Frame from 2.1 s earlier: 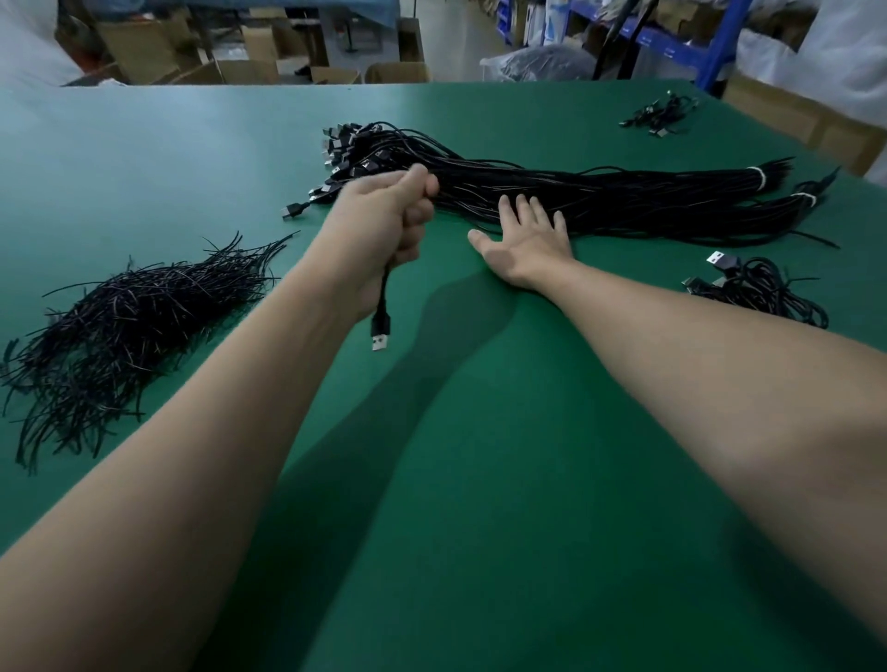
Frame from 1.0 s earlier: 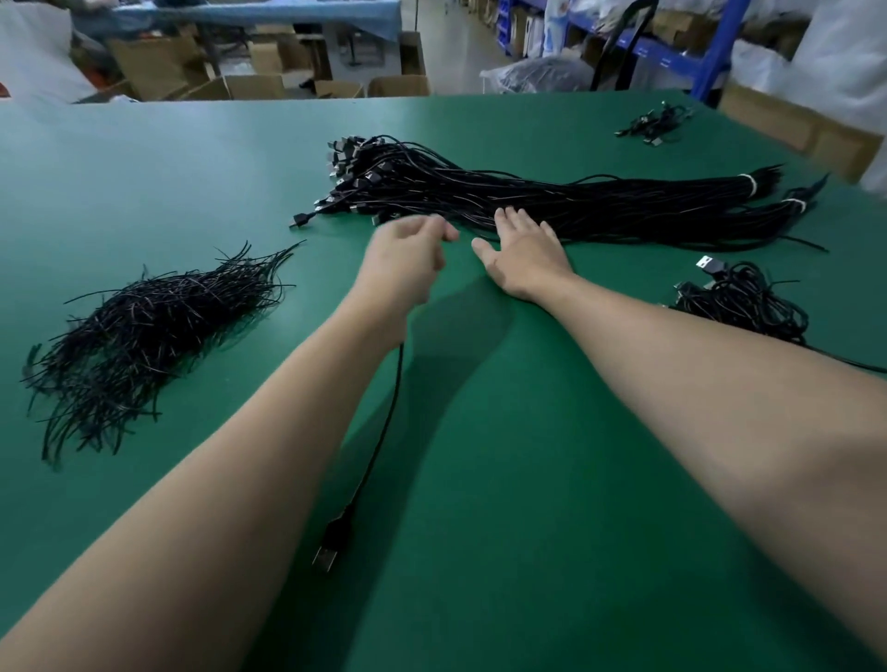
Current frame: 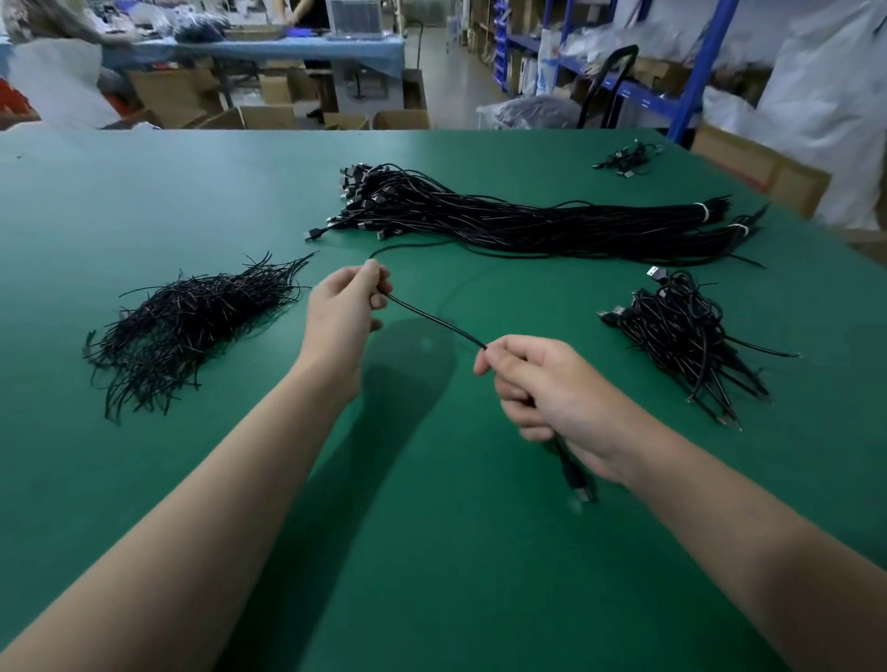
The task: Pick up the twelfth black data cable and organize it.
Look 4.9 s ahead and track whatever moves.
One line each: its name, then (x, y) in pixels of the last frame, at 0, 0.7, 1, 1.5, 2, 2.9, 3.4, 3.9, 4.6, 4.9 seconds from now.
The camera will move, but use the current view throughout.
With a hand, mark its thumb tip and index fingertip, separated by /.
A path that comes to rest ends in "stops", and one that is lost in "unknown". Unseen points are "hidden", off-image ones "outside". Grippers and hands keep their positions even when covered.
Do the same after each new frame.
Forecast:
black USB data cable: (395, 249) (384, 342) (396, 353) (408, 362) (386, 391) (489, 395) (463, 399) (521, 395) (476, 413) (471, 410)
left hand: (372, 266)/(388, 278) (429, 392)/(455, 387) (413, 347)/(418, 355) (424, 352)/(423, 362) (436, 375)/(445, 380) (472, 400)/(476, 413) (453, 378)/(437, 392) (486, 405)/(493, 427) (468, 397)/(443, 401) (461, 382)/(465, 393)
right hand: (488, 353)/(479, 379) (506, 367)/(493, 397) (504, 382)/(499, 417) (490, 390)/(495, 442) (501, 336)/(497, 368) (482, 314)/(453, 332) (461, 387)/(453, 447) (512, 326)/(479, 339) (467, 381)/(469, 442) (470, 401)/(469, 443)

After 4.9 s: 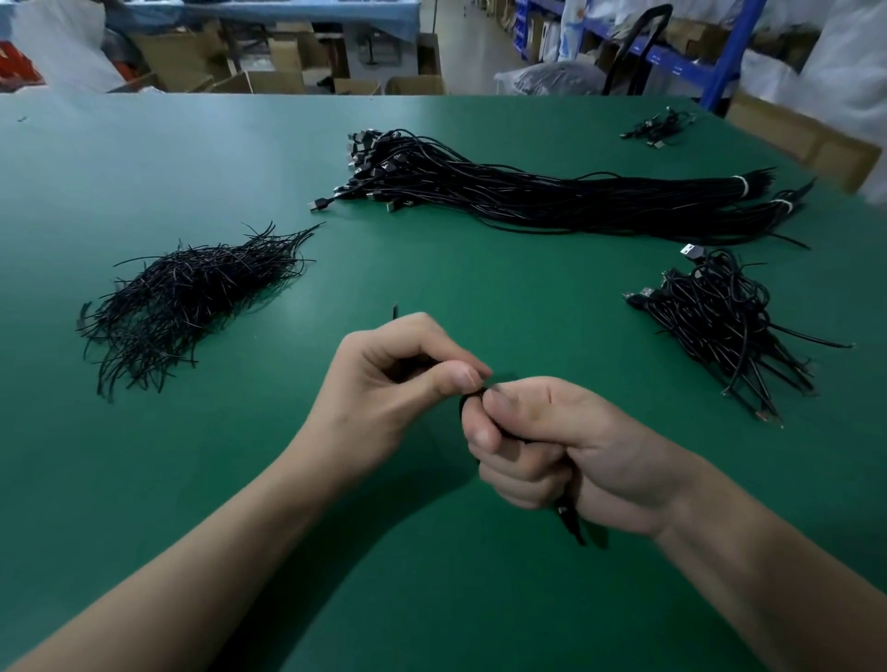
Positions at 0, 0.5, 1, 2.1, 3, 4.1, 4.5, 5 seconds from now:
black USB data cable: (485, 402) (554, 374) (521, 340) (477, 398) (492, 381) (479, 383) (485, 376) (493, 366)
left hand: (475, 370)/(478, 382) (505, 406)/(506, 446) (506, 406)/(484, 418) (462, 391)/(482, 369) (457, 374)/(466, 384) (465, 379)/(465, 378) (499, 399)/(453, 432) (475, 348)/(445, 392)
right hand: (485, 393)/(483, 441) (548, 302)/(500, 306) (506, 344)/(488, 370) (471, 410)/(478, 453) (465, 392)/(466, 420) (479, 392)/(502, 429) (472, 405)/(497, 413) (463, 382)/(497, 307)

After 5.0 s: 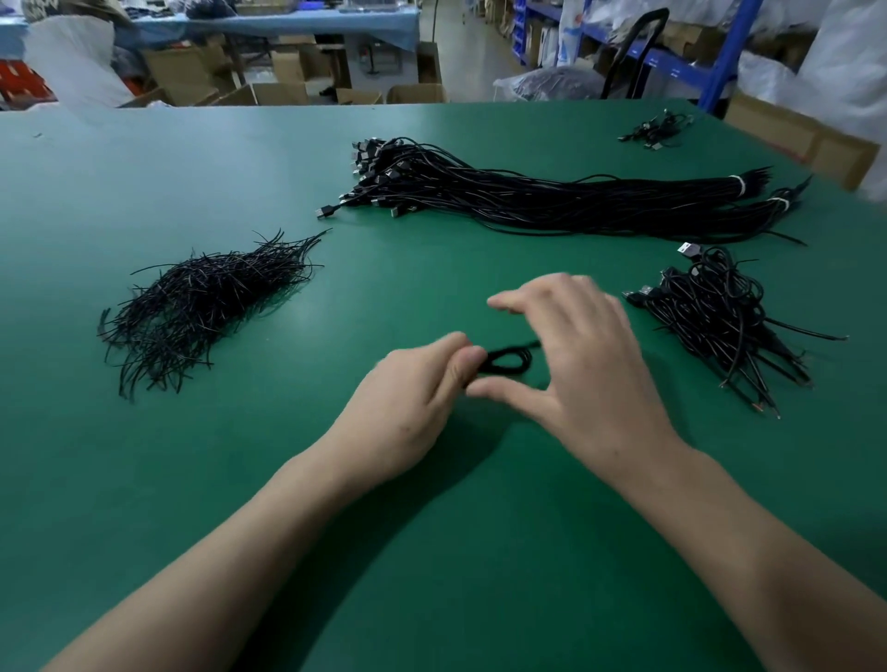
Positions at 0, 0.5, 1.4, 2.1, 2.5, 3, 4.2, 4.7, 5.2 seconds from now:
black USB data cable: (496, 362) (514, 337) (503, 374) (498, 383) (498, 381) (496, 383) (501, 376) (510, 374) (511, 368)
black twist tie: hidden hidden hidden hidden (220, 273) (498, 343) (474, 348) (485, 364) (512, 392)
left hand: (479, 344)/(450, 388) (484, 338)/(506, 372) (186, 339)/(220, 316) (233, 314)/(239, 307) (211, 268)/(208, 260) (491, 344)/(495, 345) (456, 319)/(470, 314) (467, 354)/(485, 357) (499, 375)/(495, 350)
right hand: (467, 377)/(499, 305) (501, 332)/(470, 348) (502, 340)/(483, 372) (495, 350)/(480, 383) (494, 350)/(479, 383) (490, 351)/(476, 384) (498, 349)/(480, 379) (504, 346)/(484, 371) (501, 351)/(489, 349)

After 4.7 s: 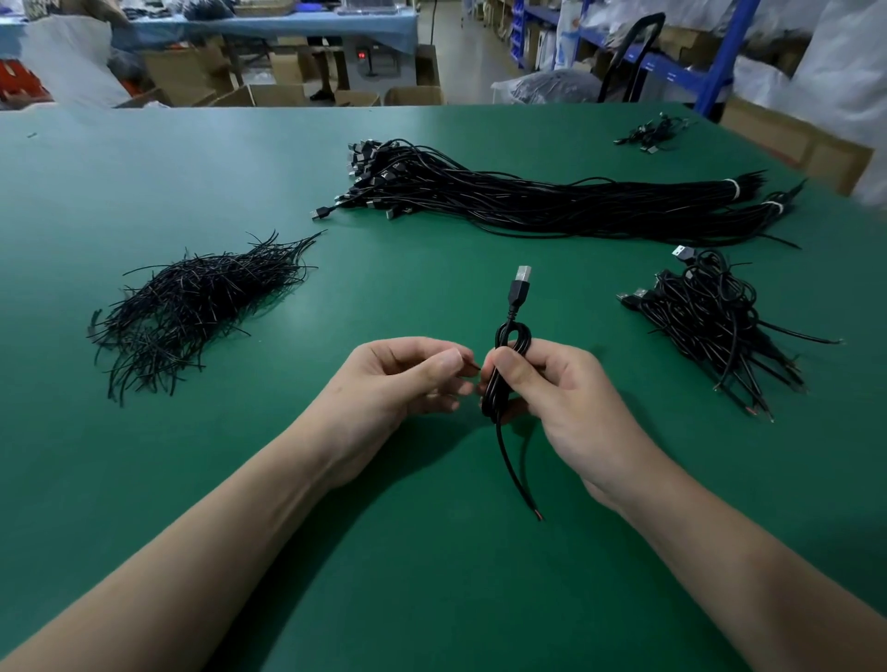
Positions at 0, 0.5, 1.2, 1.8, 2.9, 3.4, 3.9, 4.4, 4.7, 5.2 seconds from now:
black USB data cable: (502, 377) (503, 371) (503, 359) (490, 353) (483, 360) (479, 374) (492, 381) (489, 394) (483, 360) (487, 351)
black twist tie: (477, 367) (504, 396) (487, 379) (483, 375) (498, 369) (498, 380) (505, 377) (496, 382) (496, 362) (495, 336)
left hand: (458, 357)/(477, 360) (490, 378)/(487, 353) (475, 360)/(487, 333) (476, 367)/(480, 340) (482, 373)/(486, 361) (483, 381)/(494, 370) (488, 372)/(489, 387) (483, 377)/(484, 385) (480, 366)/(470, 357) (479, 365)/(466, 310)
right hand: (496, 349)/(476, 373) (493, 354)/(481, 352) (497, 349)/(496, 375) (494, 362)/(493, 391) (489, 381)/(494, 403) (480, 390)/(487, 409) (486, 397)/(475, 416) (487, 391)/(473, 426) (484, 370)/(480, 406) (489, 362)/(471, 384)

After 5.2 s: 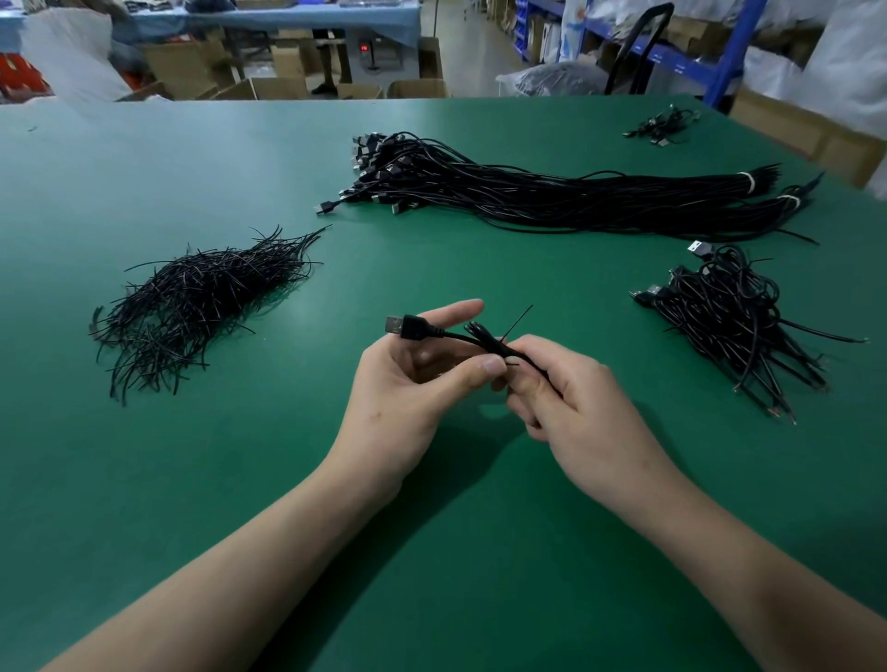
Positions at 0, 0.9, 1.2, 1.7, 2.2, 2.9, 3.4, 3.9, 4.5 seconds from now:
black USB data cable: (502, 349) (502, 344) (497, 352) (503, 342) (490, 341) (483, 363) (499, 381) (501, 386) (484, 375)
black twist tie: (510, 334) (511, 338) (506, 365) (519, 349) (515, 343) (505, 352) (527, 375) (528, 379) (506, 376)
left hand: (495, 364)/(479, 307) (496, 361)/(506, 349) (494, 366)/(505, 365) (500, 367)/(487, 322) (496, 358)/(488, 314) (489, 355)/(491, 329) (507, 377)/(521, 328) (517, 379)/(525, 328) (492, 367)/(499, 331)
right hand: (503, 360)/(485, 383) (506, 354)/(499, 390) (500, 357)/(499, 399) (505, 354)/(504, 397) (494, 368)/(486, 400) (513, 345)/(498, 358) (514, 373)/(521, 383) (515, 373)/(521, 384) (513, 354)/(509, 407)

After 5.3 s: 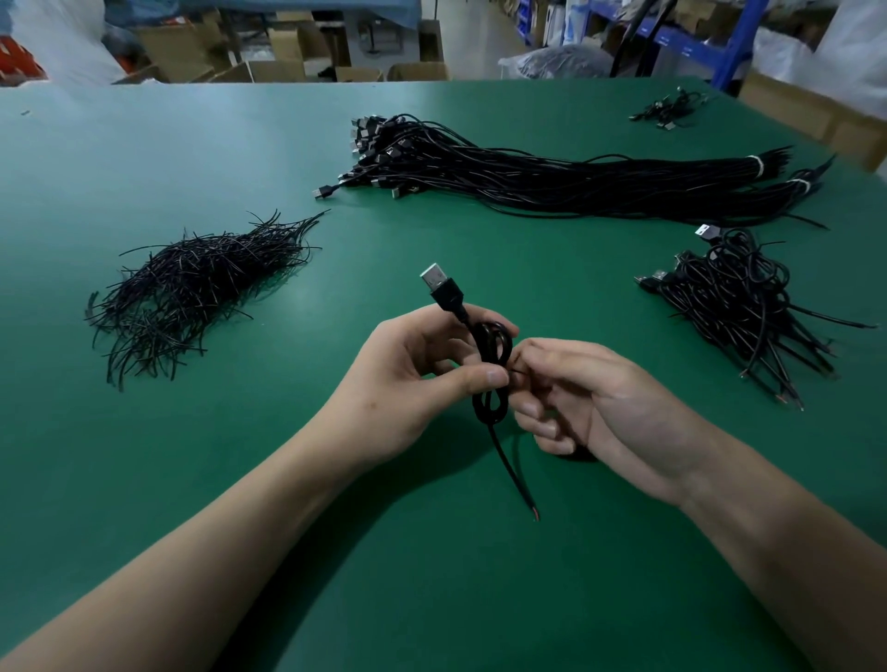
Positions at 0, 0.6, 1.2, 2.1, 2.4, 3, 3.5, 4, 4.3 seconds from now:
black USB data cable: (491, 371) (496, 372) (496, 368) (494, 337) (489, 361) (523, 373) (518, 359) (529, 361) (518, 344)
black twist tie: (510, 369) (513, 371) (515, 358) (511, 350) (499, 355) hidden hidden (529, 355) hidden
left hand: (505, 376)/(512, 335) (509, 373)/(512, 332) (508, 356)/(503, 317) (506, 344)/(494, 362) (494, 329)/(488, 318) (516, 376)/(514, 349) (521, 333)/(511, 379) (517, 358)/(509, 314) (526, 344)/(509, 364)
right hand: (519, 361)/(516, 390) (510, 361)/(511, 392) (513, 350)/(518, 386) (512, 341)/(513, 376) (507, 350)/(518, 378) (517, 324)/(510, 378) (533, 317)/(550, 373) (537, 318)/(527, 368) (537, 313)/(533, 369)

